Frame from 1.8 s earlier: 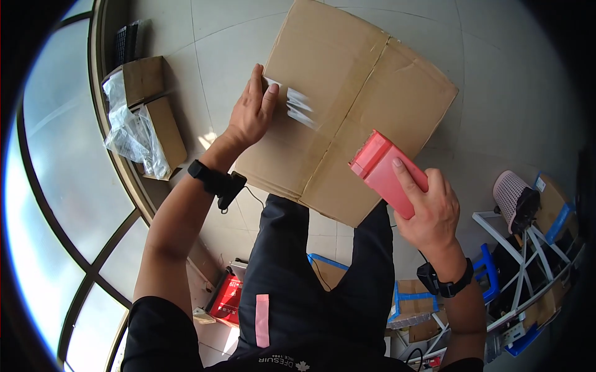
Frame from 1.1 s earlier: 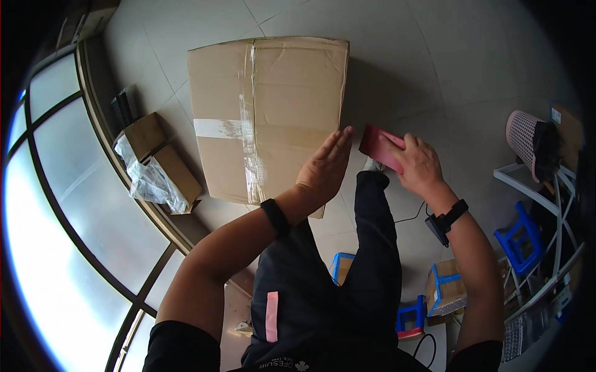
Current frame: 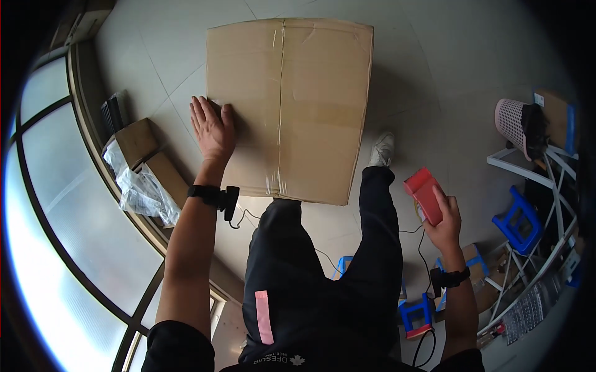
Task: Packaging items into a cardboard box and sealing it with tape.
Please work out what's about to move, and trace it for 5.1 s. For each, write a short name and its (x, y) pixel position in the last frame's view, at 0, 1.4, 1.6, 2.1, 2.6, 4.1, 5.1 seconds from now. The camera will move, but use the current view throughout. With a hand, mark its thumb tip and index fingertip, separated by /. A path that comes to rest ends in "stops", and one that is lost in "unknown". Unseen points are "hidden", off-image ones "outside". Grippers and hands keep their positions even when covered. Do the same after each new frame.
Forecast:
red tape dispenser with yellow roll: (425, 195) (407, 229) (403, 224) (372, 199) (396, 182) (317, 141) (335, 80)
left hand: (231, 109)/(205, 96) (203, 190)/(208, 191) (205, 185)/(211, 186) (231, 183)/(237, 177) (255, 205)/(259, 198) (254, 189)/(251, 179) (278, 36)/(296, 41)
right hand: (428, 220)/(434, 188) (417, 253)/(405, 230) (413, 246)/(401, 223) (378, 219)/(362, 200) (395, 209)/(394, 185) (313, 201)/(319, 190) (378, 91)/(356, 9)

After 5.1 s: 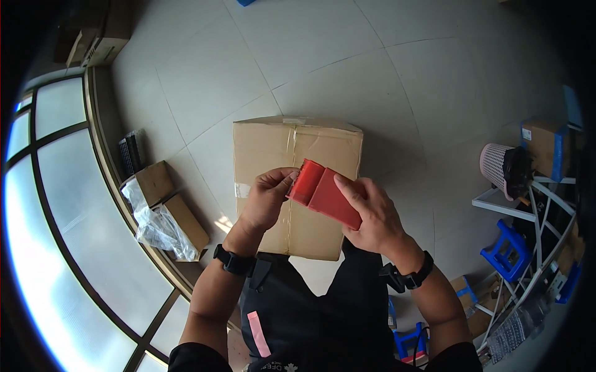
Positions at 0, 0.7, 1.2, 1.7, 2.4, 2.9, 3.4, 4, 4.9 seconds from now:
brown cardboard box with clear tape: (296, 186) (296, 186) (296, 186) (296, 186) (296, 186) (296, 186) (296, 186) (295, 169) (308, 155)
red tape dispenser with yellow roll: (326, 193) (422, 142) (403, 132) (393, 134) (308, 185) (308, 185) (308, 185) (308, 185) (349, 158)
left hand: (290, 169)/(302, 169) (213, 110)/(218, 108) (230, 109)/(236, 109) (231, 118)/(235, 120) (281, 122)/(276, 108) (251, 115)/(246, 108) (268, 118)/(264, 104) (230, 203)/(228, 206) (251, 184)/(250, 176)
right hand: (351, 214)/(341, 171) (441, 160)/(425, 126) (422, 148)/(403, 117) (403, 153)/(394, 125) (327, 132)/(337, 105) (314, 136)/(334, 115) (310, 139)/(325, 111) (332, 135)/(351, 118) (357, 162)/(367, 145)

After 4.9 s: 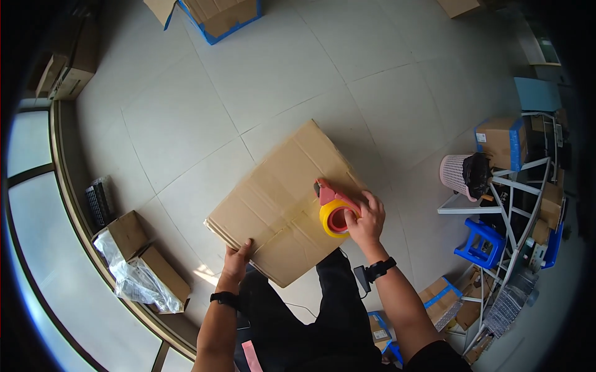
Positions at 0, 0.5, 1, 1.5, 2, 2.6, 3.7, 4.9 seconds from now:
brown cardboard box with clear tape: (289, 206) (313, 174) (393, 37) outside outside outside outside outside
red tape dispenser with yellow roll: (337, 210) (407, 195) (451, 77) (468, 22) (476, 10) (480, 8) outside outside
left hand: (248, 246)/(243, 237) (268, 171)/(253, 152) (375, 19)/(363, 13) outside outside outside outside outside
right hand: (347, 214)/(354, 197) (387, 196)/(395, 189) (450, 73)/(450, 74) (468, 18)/(467, 24) (475, 4)/(474, 9) (480, 2)/(480, 6) outside (485, 0)/(483, 2)

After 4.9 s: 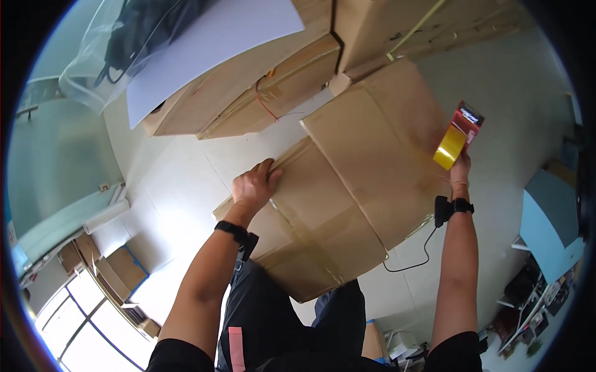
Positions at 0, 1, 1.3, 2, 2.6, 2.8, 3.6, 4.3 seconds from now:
brown cardboard box with clear tape: (303, 223) (322, 195) (322, 195) (322, 195) hidden hidden hidden hidden
red tape dispenser with yellow roll: (459, 137) outside outside outside outside outside outside outside
brown cardboard box with clear tape: (382, 149) (427, 163) (427, 163) (427, 163) hidden hidden hidden hidden
left hand: (276, 170)/(268, 161) (146, 238)/(142, 234) (160, 278)/(175, 258) (240, 352)/(237, 354) outside outside outside outside
right hand: (454, 145)/(452, 142) outside outside outside outside outside outside outside

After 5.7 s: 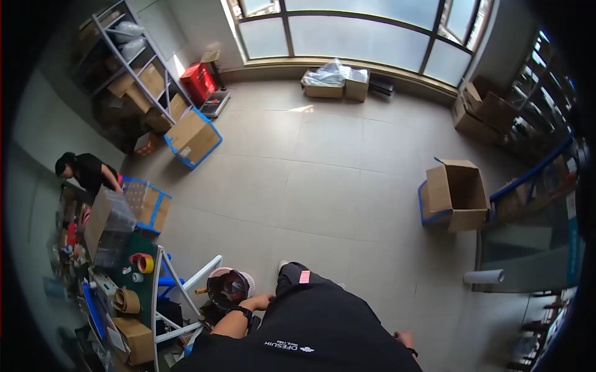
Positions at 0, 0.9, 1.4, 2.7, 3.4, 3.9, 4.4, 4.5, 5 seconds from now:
open cardboard box with blue tape: (453, 195) (453, 195) (456, 198) (356, 185) (267, 147) (247, 135) (246, 135) (249, 141) (268, 149)
left hand: (273, 305)/(270, 299) (393, 191)/(389, 190) (407, 289)/(398, 295) (353, 267)/(347, 257) (306, 213)/(274, 217) (271, 157)/(238, 163) (254, 188)/(235, 193) (255, 203)/(240, 207) (264, 216)/(250, 220)
right hand: (394, 332)/(393, 334) (451, 268)/(449, 272) (456, 208)/(456, 209) (420, 128)/(408, 134) (337, 95)/(324, 99) (320, 100)/(311, 107) (292, 75)/(281, 84) (271, 80)/(267, 88) (269, 144)/(270, 133)

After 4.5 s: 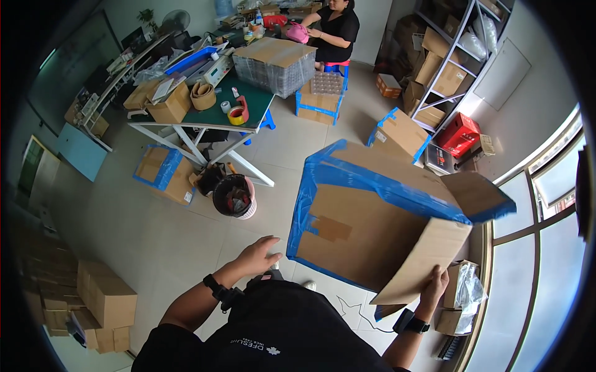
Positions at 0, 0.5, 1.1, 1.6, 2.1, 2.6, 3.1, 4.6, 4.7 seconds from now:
open cardboard box with blue tape: (386, 223) (369, 245) (372, 210) (354, 148) (372, 112) (406, 77) (395, 50) (419, 39) (417, 39)
left hand: (280, 258)/(279, 238) (267, 265)/(265, 248) (300, 248)/(297, 252) (313, 203)/(308, 212) (324, 152)/(326, 140) (355, 114)/(351, 108) (355, 87)/(352, 82) (390, 64)/(386, 68) (389, 66)/(384, 69)
right hand: (442, 267)/(435, 258) (356, 271)/(370, 270) (344, 281)/(356, 279) (412, 205)/(420, 200) (404, 195)/(408, 201) (423, 148)/(423, 152) (419, 105)/(421, 109) (410, 84)/(404, 76) (410, 84)/(403, 77)

